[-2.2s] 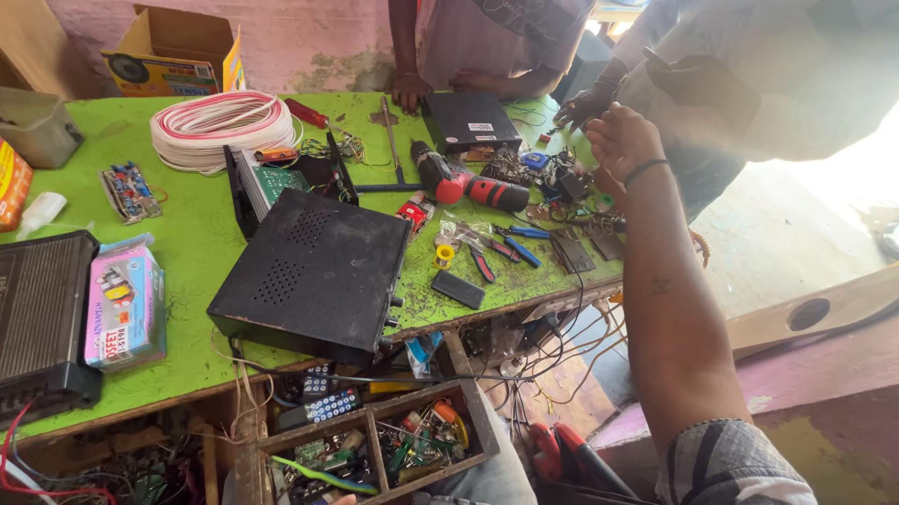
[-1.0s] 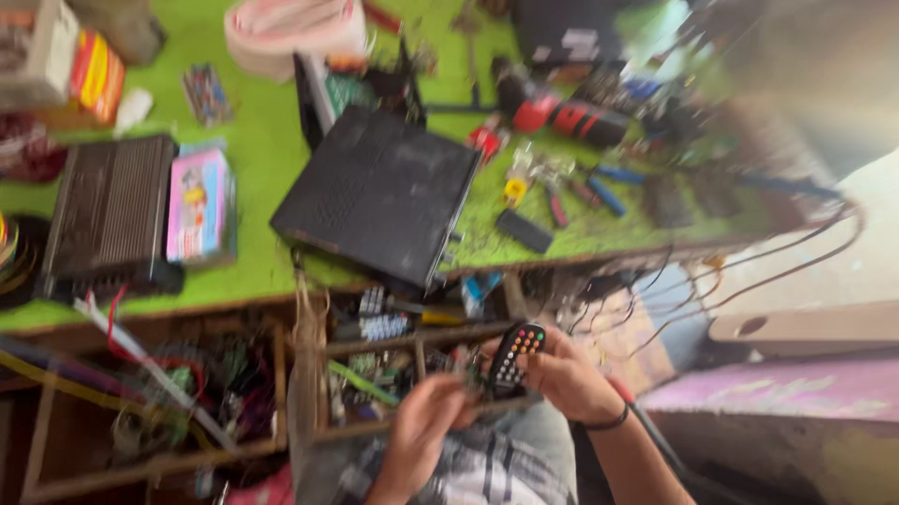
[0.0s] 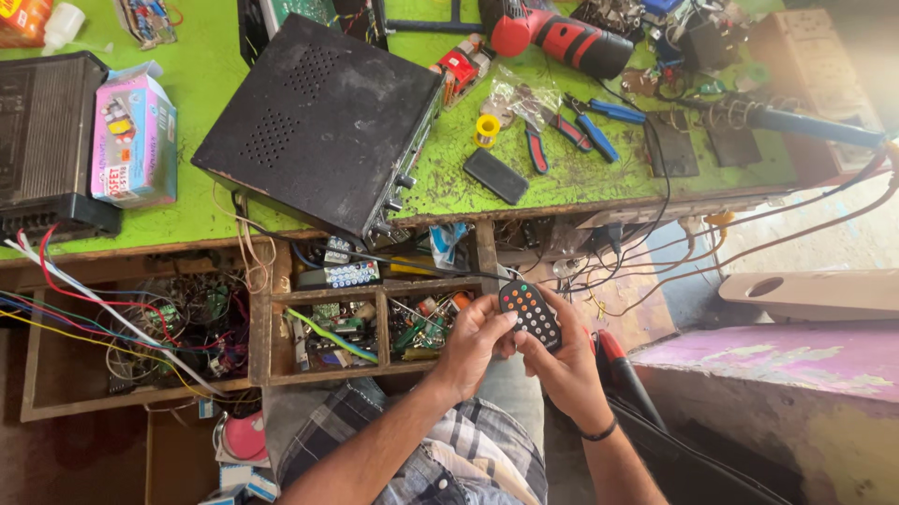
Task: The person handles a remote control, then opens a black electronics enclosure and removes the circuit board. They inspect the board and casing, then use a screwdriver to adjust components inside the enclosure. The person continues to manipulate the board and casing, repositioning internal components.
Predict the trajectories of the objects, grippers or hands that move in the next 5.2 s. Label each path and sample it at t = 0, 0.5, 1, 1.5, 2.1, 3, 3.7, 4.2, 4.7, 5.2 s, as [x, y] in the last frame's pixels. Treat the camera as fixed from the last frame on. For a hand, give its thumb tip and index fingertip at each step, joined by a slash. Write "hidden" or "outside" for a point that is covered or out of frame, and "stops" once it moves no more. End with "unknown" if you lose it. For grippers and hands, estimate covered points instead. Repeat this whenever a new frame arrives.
small black remote control with coloured buttons: [530, 316] [531, 318] [531, 320] [528, 298] [515, 302] [508, 309] [505, 313] stops
left hand: [512, 314]/[515, 318] [517, 309]/[528, 302] [522, 311]/[533, 304] [522, 289]/[530, 283] [508, 293]/[516, 285] [501, 300]/[510, 292] [489, 288]/[503, 294] stops
right hand: [518, 337]/[536, 290] [516, 341]/[534, 293] [515, 343]/[538, 295] [516, 323]/[537, 266] [502, 327]/[523, 270] [496, 337]/[517, 279] [493, 339]/[512, 285] stops

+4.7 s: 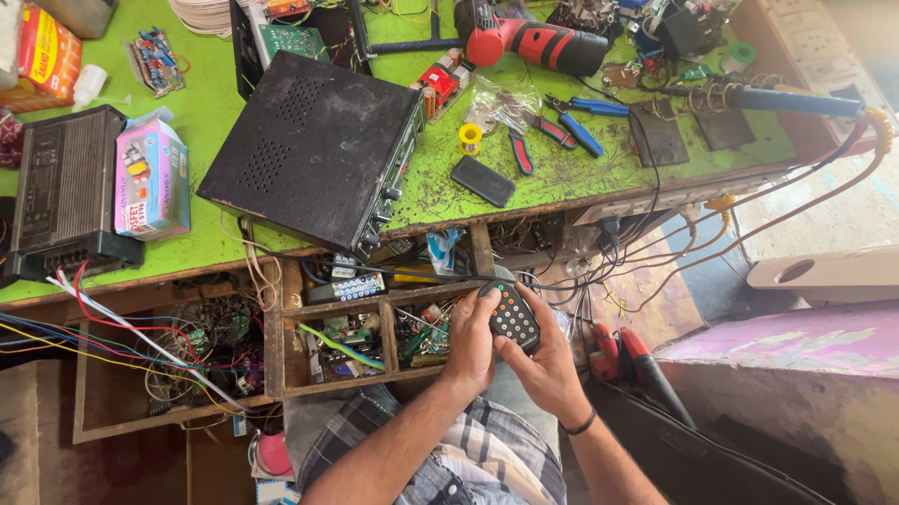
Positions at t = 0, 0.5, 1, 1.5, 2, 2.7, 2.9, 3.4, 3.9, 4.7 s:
small black remote control with coloured buttons: [510, 316] [507, 317] [506, 316] [506, 319] [514, 318] [512, 319] [510, 320] [505, 319] [506, 301] [735, 21]
left hand: [494, 294]/[507, 295] [491, 293]/[505, 295] [487, 291]/[503, 295] [503, 304]/[508, 297] [514, 318]/[515, 298] [494, 308]/[510, 306] [494, 309]/[509, 306] [490, 306]/[505, 304] [487, 296]/[503, 293] [403, 358]/[416, 346]
right hand: [497, 342]/[518, 287] [494, 342]/[514, 287] [494, 343]/[515, 288] [497, 344]/[517, 289] [507, 344]/[522, 294] [503, 344]/[515, 300] [503, 344]/[516, 299] [499, 342]/[510, 300] [507, 321]/[512, 285] [745, 3]/outside

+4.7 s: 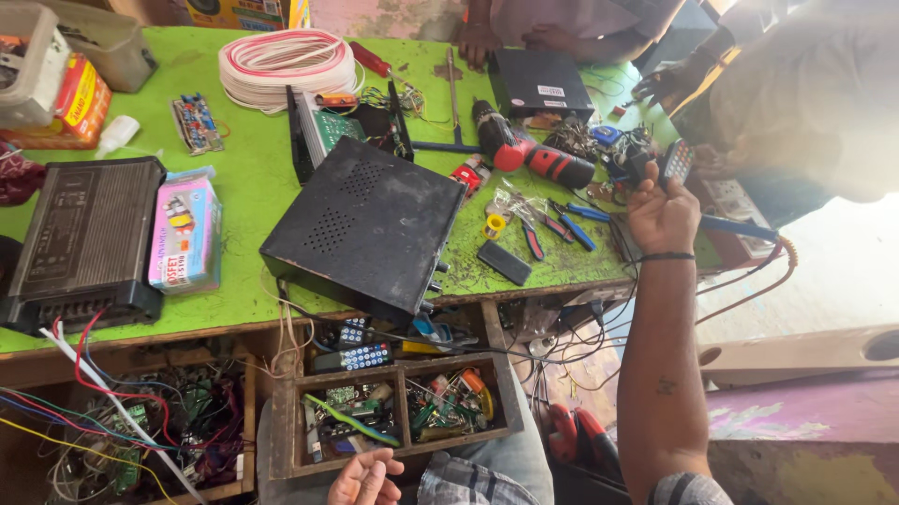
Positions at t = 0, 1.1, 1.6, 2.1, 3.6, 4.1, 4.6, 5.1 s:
black amplifier box with vents and knobs: [365, 230] [365, 230] [365, 230] [365, 230] [389, 226] [387, 223] [344, 155] outside
left hand: [395, 434]/[405, 422] [390, 475]/[406, 447] unknown
right hand: [681, 154]/[665, 140] [443, 321]/[476, 265] [496, 299]/[515, 257] [607, 302]/[599, 306] [473, 239]/[487, 213] [473, 230]/[478, 222] [495, 208]/[501, 178] outside

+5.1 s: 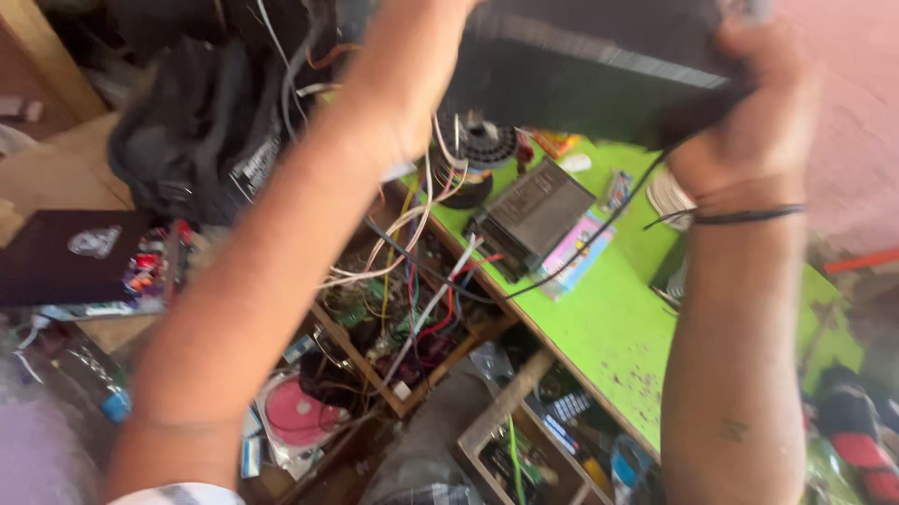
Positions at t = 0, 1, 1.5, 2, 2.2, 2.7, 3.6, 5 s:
black amplifier box with vents and knobs: [597, 63] [492, 104] [487, 110] [479, 111] [474, 110] [482, 165] stops
open black enclosure with green circuit board: [722, 287] [722, 287] [722, 287] [722, 287] [722, 287] [722, 287] [648, 345] [626, 379]
wooden drawer with compartments of parts: [548, 442] [548, 442] [548, 442] [548, 442] [548, 442] [548, 442] [554, 504] [654, 445]
right hand: [738, 30]/[715, 9] [596, 68]/[562, 62] [598, 120]/[595, 134] [593, 89]/[560, 92] [586, 127]/[599, 118] [670, 473]/[690, 465] outside [627, 479]/[636, 463]

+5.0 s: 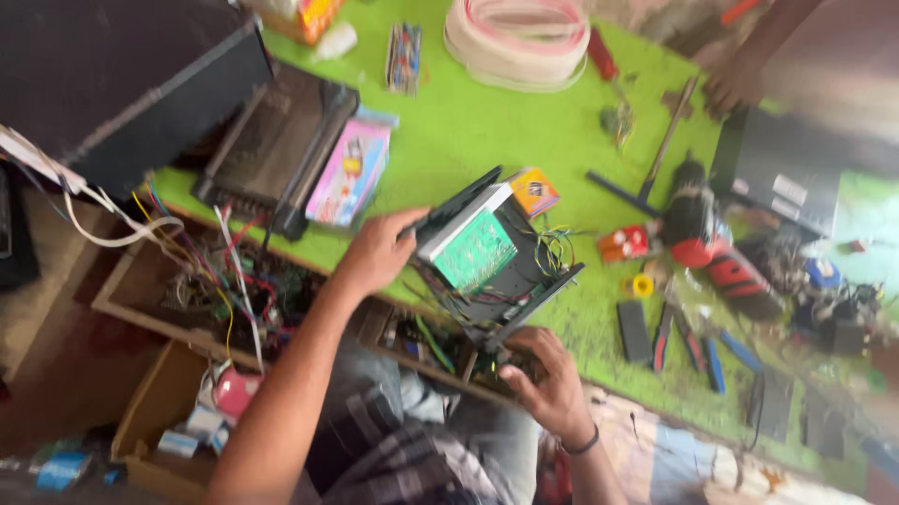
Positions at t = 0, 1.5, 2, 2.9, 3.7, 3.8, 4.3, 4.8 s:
small orange cardboard box: [532, 192] [532, 192] [561, 174] [588, 175] stops
left hand: [422, 229]/[435, 193] [448, 241]/[459, 222] [449, 240]/[455, 219] [443, 244]/[447, 227] [444, 256]/[439, 250] [444, 256]/[438, 250] [443, 247]/[438, 244] [449, 244]/[439, 242]
right hand: [513, 352]/[524, 330] [532, 185]/[536, 183] [636, 119]/[618, 112] [474, 294]/[515, 221] [477, 277]/[508, 236] [477, 277]/[507, 236] [463, 293]/[507, 231] [447, 318]/[505, 224]

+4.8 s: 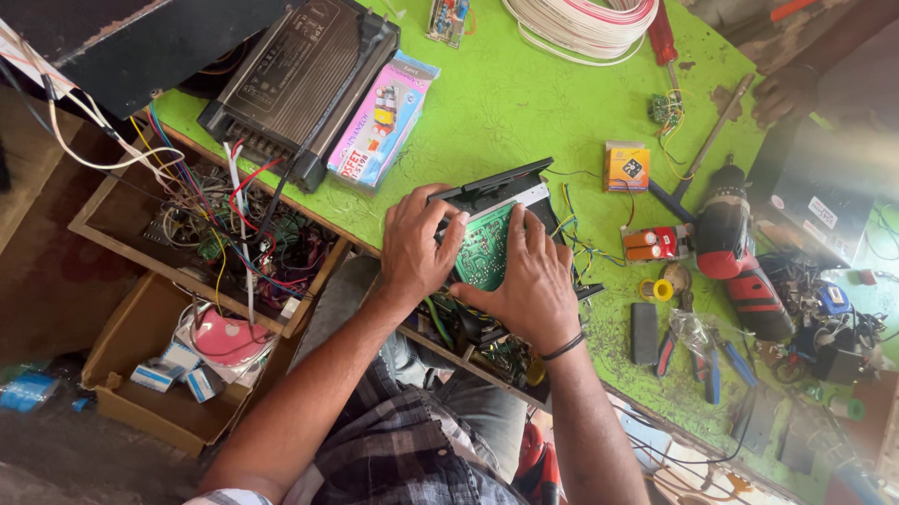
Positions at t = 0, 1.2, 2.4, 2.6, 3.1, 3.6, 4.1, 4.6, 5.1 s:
open black enclosure with green circuit board: [503, 254] [504, 249] [537, 302] [536, 302] [537, 304] [535, 299] [533, 296] [526, 294] [492, 279]
left hand: [466, 218]/[454, 214] [466, 206]/[466, 197] [478, 331]/[473, 274] [478, 332]/[474, 277] [470, 330]/[476, 287] [478, 327]/[478, 282] [480, 326]/[477, 274] [472, 318]/[466, 277] [419, 276]/[425, 238]
right hand: [452, 294]/[526, 205] [454, 273]/[525, 205] [498, 376]/[565, 284] [492, 382]/[560, 288] [493, 388]/[560, 293] [488, 372]/[557, 284] [489, 369]/[555, 281] [479, 364]/[544, 279] [433, 321]/[495, 242]

